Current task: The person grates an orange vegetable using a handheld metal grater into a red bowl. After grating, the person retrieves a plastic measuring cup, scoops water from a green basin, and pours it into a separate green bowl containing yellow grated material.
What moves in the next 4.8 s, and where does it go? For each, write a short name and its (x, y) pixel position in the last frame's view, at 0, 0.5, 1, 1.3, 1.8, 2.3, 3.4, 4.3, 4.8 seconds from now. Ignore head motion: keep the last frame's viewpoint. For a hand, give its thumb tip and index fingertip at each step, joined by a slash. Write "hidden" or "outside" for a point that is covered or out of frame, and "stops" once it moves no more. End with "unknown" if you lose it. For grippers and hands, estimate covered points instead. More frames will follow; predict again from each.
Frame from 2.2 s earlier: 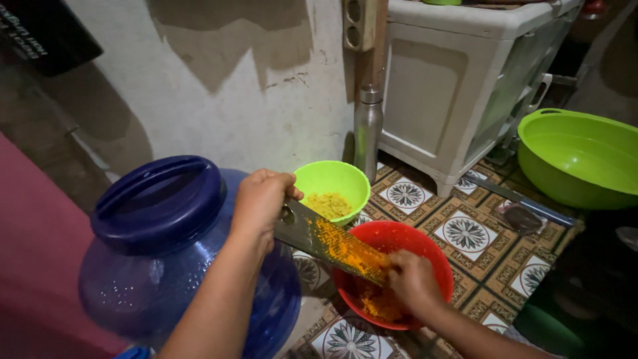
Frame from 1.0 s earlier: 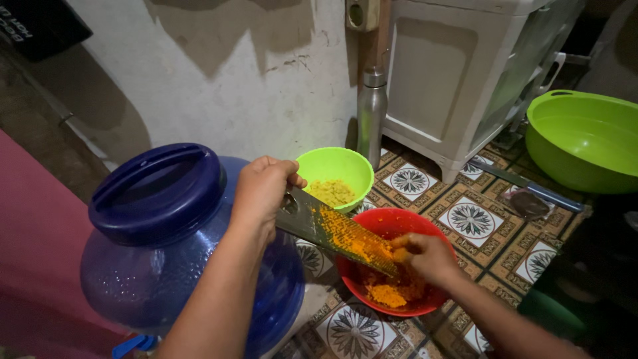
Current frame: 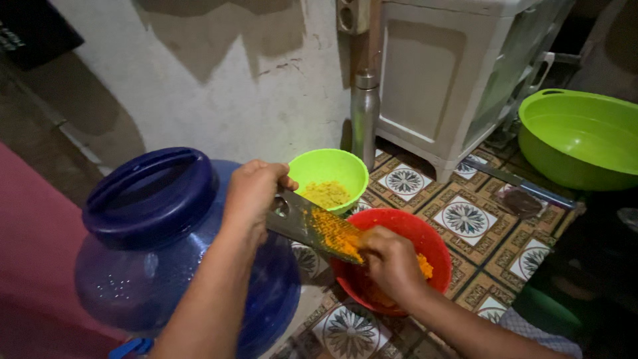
orange vegetable piece: (358, 242) (379, 251) (343, 237) (391, 248) (387, 251) (387, 251) (354, 241) (359, 243) (390, 251)
right hand: (373, 256)/(359, 247) (386, 259)/(375, 252) (347, 243)/(338, 231) (392, 254)/(385, 242) (383, 259)/(382, 249) (394, 258)/(385, 246) (368, 255)/(360, 246) (368, 257)/(360, 248) (393, 262)/(393, 247)

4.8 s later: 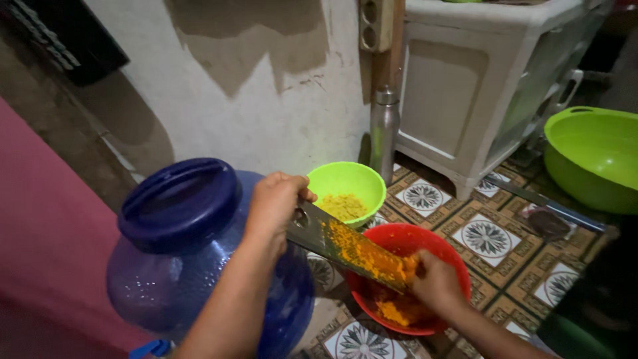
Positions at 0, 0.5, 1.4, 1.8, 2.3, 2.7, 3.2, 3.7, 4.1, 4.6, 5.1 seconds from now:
orange vegetable piece: (411, 265) (414, 268) (388, 259) (408, 267) (392, 263) (378, 256) (385, 261) (414, 269) (408, 268) (398, 262) (417, 274)
right hand: (413, 277)/(414, 262) (415, 277)/(411, 269) (397, 269)/(385, 260) (408, 274)/(406, 262) (397, 275)/(391, 266) (389, 275)/(389, 268) (397, 276)/(386, 269) (412, 279)/(410, 272) (408, 275)/(404, 268) (400, 269)/(395, 259) (414, 284)/(409, 272)

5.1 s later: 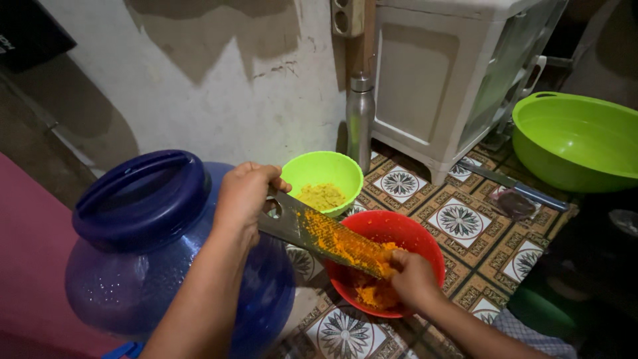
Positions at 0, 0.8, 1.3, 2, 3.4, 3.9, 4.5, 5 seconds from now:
flat metal grater: (319, 233) (321, 234) (322, 236) (322, 237) (302, 240) (304, 241) (301, 243) (286, 256)
orange vegetable piece: (392, 261) (382, 257) (376, 252) (379, 252) (372, 250) (375, 252) (388, 259) (382, 275)
red plastic bowl: (385, 263) (385, 263) (385, 263) (385, 263) (385, 263) (385, 263) (385, 263) (375, 280)
left hand: (276, 171)/(277, 176) (276, 173)/(278, 176) (277, 172)/(279, 177) (275, 171)/(277, 174) (267, 194)/(269, 164) (263, 188)/(261, 162) (259, 191)/(262, 164) (258, 197)/(246, 160)
right hand: (389, 271)/(384, 260) (388, 267)/(380, 255) (381, 262)/(373, 263) (383, 259)/(378, 247) (375, 261)/(371, 247) (375, 259)/(376, 248) (385, 274)/(392, 269) (375, 313)/(376, 307)

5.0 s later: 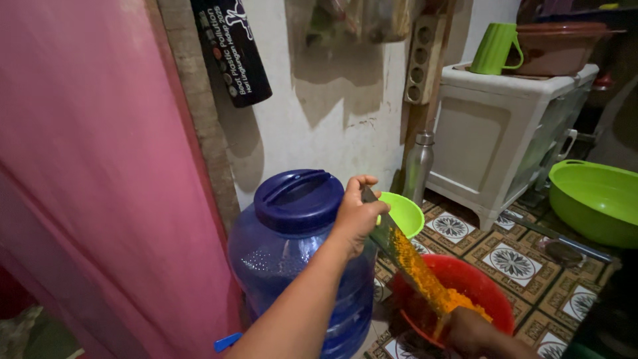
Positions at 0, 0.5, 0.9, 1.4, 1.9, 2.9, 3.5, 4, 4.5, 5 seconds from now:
flat metal grater: (404, 254) (401, 265) (401, 265) (400, 263) (399, 263) (399, 269) stops
orange vegetable piece: (453, 307) (449, 322) (439, 315) (434, 308) (431, 303) (441, 319) (434, 310) (438, 315) (433, 308) (431, 301)
red plastic bowl: (454, 304) (439, 327) (447, 331) stops
left hand: (387, 206)/(375, 181) (388, 199)/(379, 186) (389, 199)/(379, 190) (389, 200)/(379, 189) (388, 202)/(378, 191) (387, 203)/(375, 194) (387, 205)/(374, 195) stops
right hand: (449, 342)/(448, 338) (453, 334)/(444, 331) (436, 315)/(434, 311) (439, 312)/(428, 305) (432, 312)/(429, 303) (440, 323)/(439, 316) (435, 320)/(430, 312) (445, 320)/(440, 310) (438, 315)/(428, 301) (435, 315)/(429, 309)

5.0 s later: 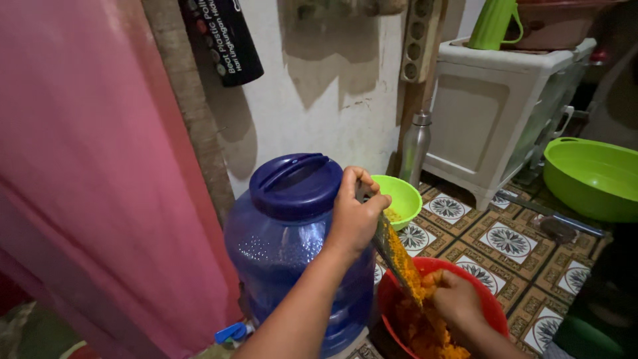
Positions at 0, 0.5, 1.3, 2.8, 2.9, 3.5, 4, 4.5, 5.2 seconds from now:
flat metal grater: (398, 255) (397, 256) (398, 257) (439, 261) (442, 260) (443, 261) (432, 253) (429, 255) (446, 260)
orange vegetable piece: (429, 283) (437, 298) (447, 314) (468, 290) (468, 298) (468, 296) (438, 270) (440, 265) (461, 306)
left hand: (387, 198)/(370, 184) (388, 198)/(369, 183) (386, 195)/(369, 180) (390, 197)/(380, 193) (390, 195)/(380, 191) (393, 197)/(382, 194) (395, 198)/(386, 194) (396, 199)/(387, 196) (410, 211)/(395, 187)
right hand: (432, 297)/(426, 291) (445, 308)/(439, 295) (447, 334)/(449, 328) (471, 287)/(468, 284) (475, 302)/(467, 296) (473, 306)/(469, 302) (441, 280)/(436, 270) (449, 278)/(437, 260) (475, 326)/(468, 312)

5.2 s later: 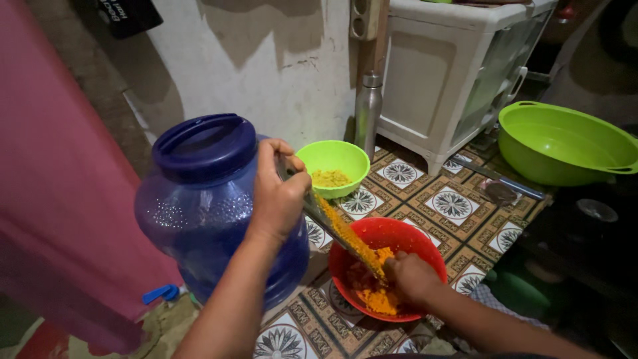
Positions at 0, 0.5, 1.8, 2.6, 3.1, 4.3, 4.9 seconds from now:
flat metal grater: (337, 225) (328, 224) (316, 212) (315, 209) (325, 226) (319, 229) (318, 230)
orange vegetable piece: (386, 264) hidden hidden hidden hidden (394, 252) (370, 251)
left hand: (305, 177)/(291, 152) (304, 169)/(289, 145) (289, 154)/(275, 133) (296, 152)/(283, 129) (297, 175)/(285, 155) (289, 182)/(275, 163) (288, 183)/(275, 164)
right hand: (395, 282)/(392, 269) (391, 292)/(377, 271) (358, 279)/(353, 237) (397, 296)/(388, 275) (399, 260)/(401, 257) (396, 263)/(393, 249) (368, 257)/(360, 253)

